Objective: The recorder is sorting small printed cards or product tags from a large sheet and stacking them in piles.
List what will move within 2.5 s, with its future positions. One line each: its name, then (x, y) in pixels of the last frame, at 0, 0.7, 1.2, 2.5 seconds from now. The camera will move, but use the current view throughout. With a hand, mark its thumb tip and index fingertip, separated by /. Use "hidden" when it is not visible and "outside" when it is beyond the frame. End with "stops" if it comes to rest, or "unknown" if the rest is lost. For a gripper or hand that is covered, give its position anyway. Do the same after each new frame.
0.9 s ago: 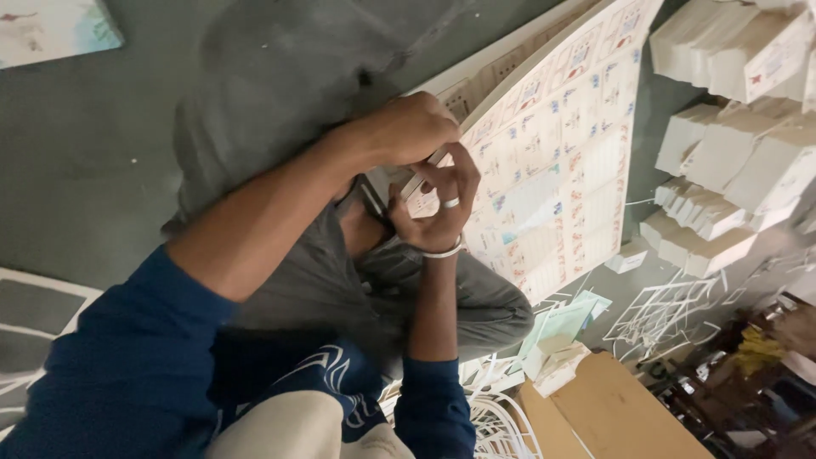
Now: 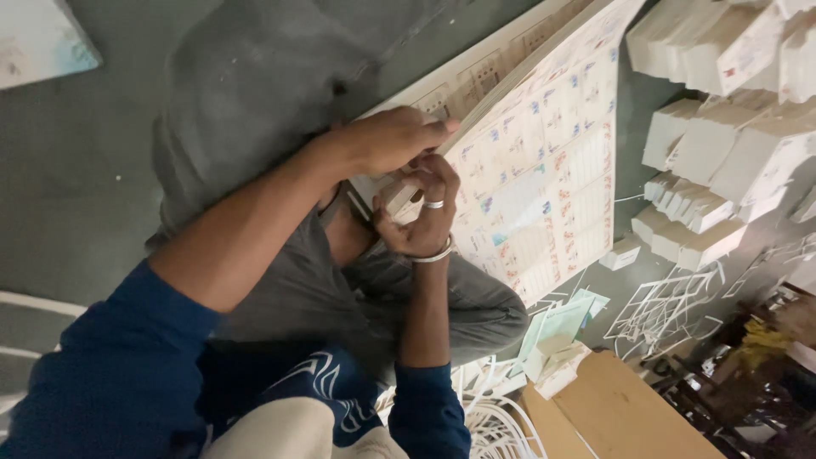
stack of large printed card sheets: (529, 172) (538, 182) (545, 177) (557, 190)
small stack of printed cards: (403, 199) (386, 202) hidden hidden
left hand: (454, 128)/(423, 164) (577, 52)/(570, 17) (612, 8)/outside (656, 12)/outside
right hand: (382, 197)/(411, 174) (370, 204)/(394, 176) (367, 215)/(386, 178) (709, 40)/(725, 27)

